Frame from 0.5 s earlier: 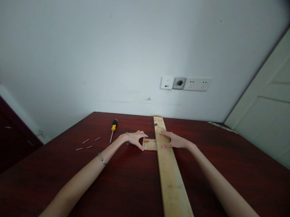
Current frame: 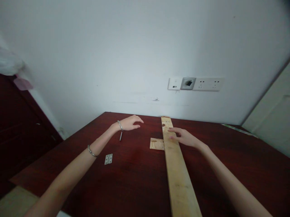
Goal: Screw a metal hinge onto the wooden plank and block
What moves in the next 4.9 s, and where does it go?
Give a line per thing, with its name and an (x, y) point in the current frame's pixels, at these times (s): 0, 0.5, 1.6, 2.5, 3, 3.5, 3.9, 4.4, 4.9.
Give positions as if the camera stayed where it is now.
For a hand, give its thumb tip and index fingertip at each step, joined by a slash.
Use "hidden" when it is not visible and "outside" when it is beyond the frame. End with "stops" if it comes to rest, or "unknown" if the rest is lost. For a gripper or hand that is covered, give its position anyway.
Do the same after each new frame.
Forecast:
metal hinge: (108, 159) (108, 159) (108, 159) (108, 161) (112, 152) (151, 127) (163, 122) (164, 120) (160, 122)
left hand: (140, 127)/(143, 124) (108, 149)/(110, 144) (87, 168)/(97, 155) (88, 167)/(98, 156) (98, 157)/(106, 150) (129, 126)/(132, 124) (155, 110)/(157, 109) (161, 116)/(162, 118) (161, 122)/(160, 123)
right hand: (170, 137)/(167, 131) (160, 140)/(157, 135) (106, 172)/(104, 150) (107, 166)/(103, 150) (113, 158)/(109, 140) (153, 134)/(155, 113) (165, 129)/(168, 108) (165, 127)/(166, 108) (162, 129)/(165, 109)

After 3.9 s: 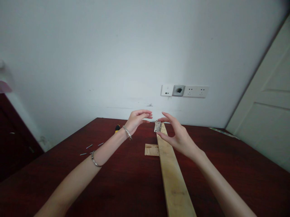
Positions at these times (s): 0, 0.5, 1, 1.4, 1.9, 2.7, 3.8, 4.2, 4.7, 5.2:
metal hinge: (158, 127) (159, 125) (155, 127) (155, 129) (156, 133) stops
left hand: (150, 115)/(152, 114) (156, 121)/(157, 123) (156, 127)/(155, 128) (156, 128)/(156, 129) (155, 131)/(155, 132) (157, 132)/(156, 133) (157, 132)/(156, 133) stops
right hand: (160, 133)/(163, 113) (160, 131)/(160, 114) (157, 134)/(159, 114) (159, 132)/(157, 121) (159, 132)/(158, 130) (159, 131)/(157, 131) (157, 135)/(157, 129) (158, 132)/(157, 129) (156, 134)/(156, 133) (158, 134)/(156, 132)

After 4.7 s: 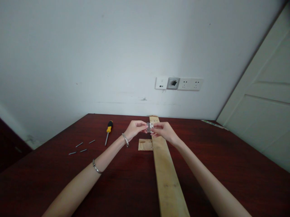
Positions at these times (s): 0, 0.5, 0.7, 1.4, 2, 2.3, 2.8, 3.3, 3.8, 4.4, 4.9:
right hand: (149, 130)/(149, 128) (151, 130)/(149, 128) (150, 128)/(151, 128) (152, 128)/(150, 128) (156, 122)/(153, 120) (152, 127)/(151, 127) (153, 126)/(153, 125) (151, 126)/(150, 126) (150, 127)/(149, 126) (151, 126)/(151, 125) (153, 124)/(153, 124)

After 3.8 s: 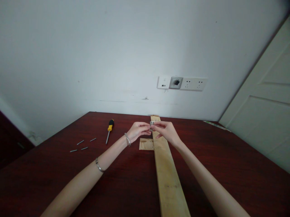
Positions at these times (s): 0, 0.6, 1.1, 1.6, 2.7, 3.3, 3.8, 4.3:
left hand: (151, 127)/(152, 127) (152, 127)/(151, 127) (153, 128)/(153, 124) (153, 127)/(152, 127) (154, 128)/(154, 126) (156, 133)/(156, 121) (156, 134)/(157, 123) (156, 134)/(156, 124)

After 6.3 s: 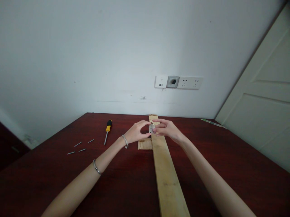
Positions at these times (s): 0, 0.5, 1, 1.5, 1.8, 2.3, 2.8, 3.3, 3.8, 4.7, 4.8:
metal hinge: (152, 128) (152, 131) (152, 137) (152, 143) stops
left hand: (151, 134)/(153, 125) (151, 136)/(153, 127) (151, 141)/(152, 135) (151, 149)/(151, 141) (151, 149)/(151, 141) (151, 150)/(151, 142) (151, 151)/(151, 142) (151, 151)/(151, 142) (151, 152)/(152, 142) (149, 154)/(152, 140) (149, 154)/(152, 140)
right hand: (154, 130)/(152, 121) (151, 140)/(150, 128) (154, 142)/(152, 132) (155, 148)/(153, 140) stops

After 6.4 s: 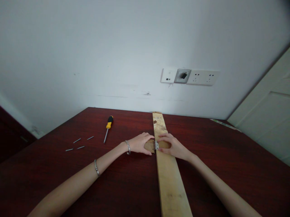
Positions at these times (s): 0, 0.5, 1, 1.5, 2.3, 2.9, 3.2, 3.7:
left hand: (151, 157)/(155, 139) (151, 157)/(155, 139) (151, 157)/(155, 139) (151, 155)/(155, 136) (126, 110)/(131, 105) (73, 132)/(76, 132) (64, 147)/(66, 146) (65, 153)/(67, 153)
right hand: (160, 150)/(157, 142) (160, 150)/(157, 142) (160, 150)/(157, 141) (161, 143)/(159, 138) (183, 125)/(178, 122) (151, 154)/(146, 151) (138, 174)/(133, 171) (139, 182)/(134, 181)

